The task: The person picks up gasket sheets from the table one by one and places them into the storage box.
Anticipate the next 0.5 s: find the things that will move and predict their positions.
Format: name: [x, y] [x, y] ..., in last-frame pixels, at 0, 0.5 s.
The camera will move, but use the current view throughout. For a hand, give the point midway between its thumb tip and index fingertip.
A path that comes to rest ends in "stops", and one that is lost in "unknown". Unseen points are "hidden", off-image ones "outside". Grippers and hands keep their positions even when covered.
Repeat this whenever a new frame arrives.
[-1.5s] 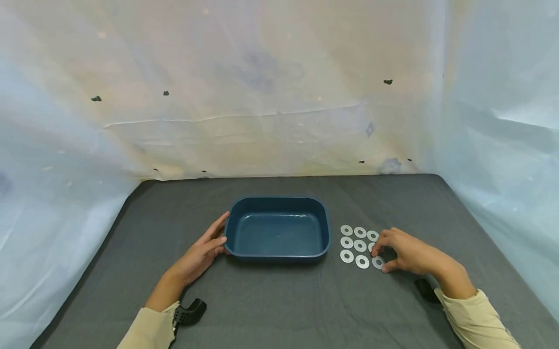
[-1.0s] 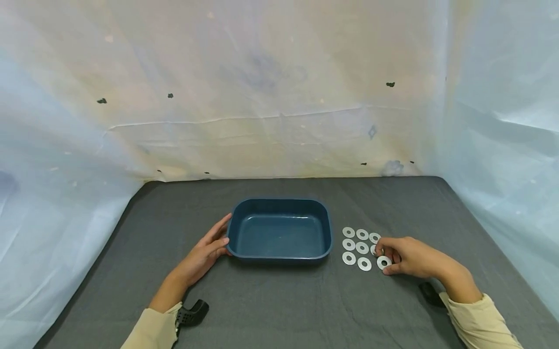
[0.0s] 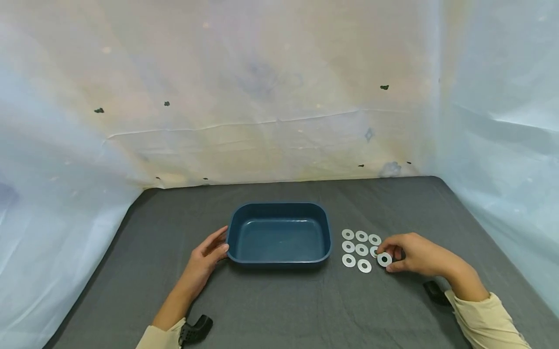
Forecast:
silver metal ring gasket: [384, 259] [376, 250]
right hand: [379, 264] [371, 254]

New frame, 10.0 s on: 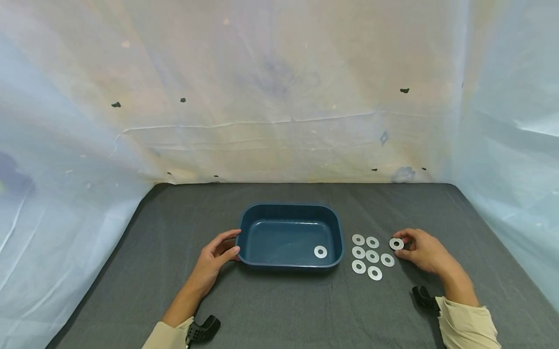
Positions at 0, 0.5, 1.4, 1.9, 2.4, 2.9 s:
silver metal ring gasket: [397, 243] [396, 242] [396, 237] [396, 234] [393, 234] [388, 233]
right hand: [393, 247] [393, 246] [391, 241] [390, 239] [387, 237] [382, 236]

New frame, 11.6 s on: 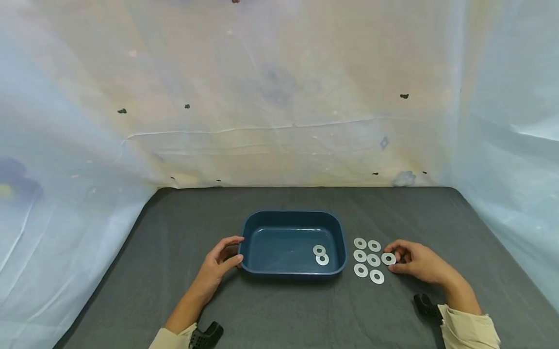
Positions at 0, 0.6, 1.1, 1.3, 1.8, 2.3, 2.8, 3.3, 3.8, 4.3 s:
silver metal ring gasket: [389, 259] [388, 256] [388, 249] [388, 247] [385, 243] [379, 241] [381, 237] [376, 237] [366, 238] [360, 238]
right hand: [383, 262] [384, 259] [383, 252] [383, 249] [380, 247] [374, 245] [376, 241] [372, 241] [362, 242] [356, 241]

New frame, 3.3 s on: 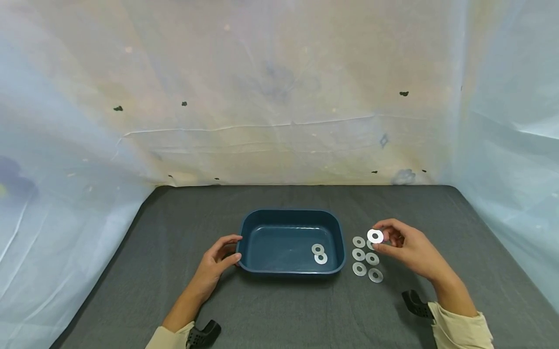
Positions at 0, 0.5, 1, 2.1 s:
silver metal ring gasket: [375, 236] [364, 237] [359, 237] [344, 238]
right hand: [371, 240] [361, 241] [354, 240] [340, 241]

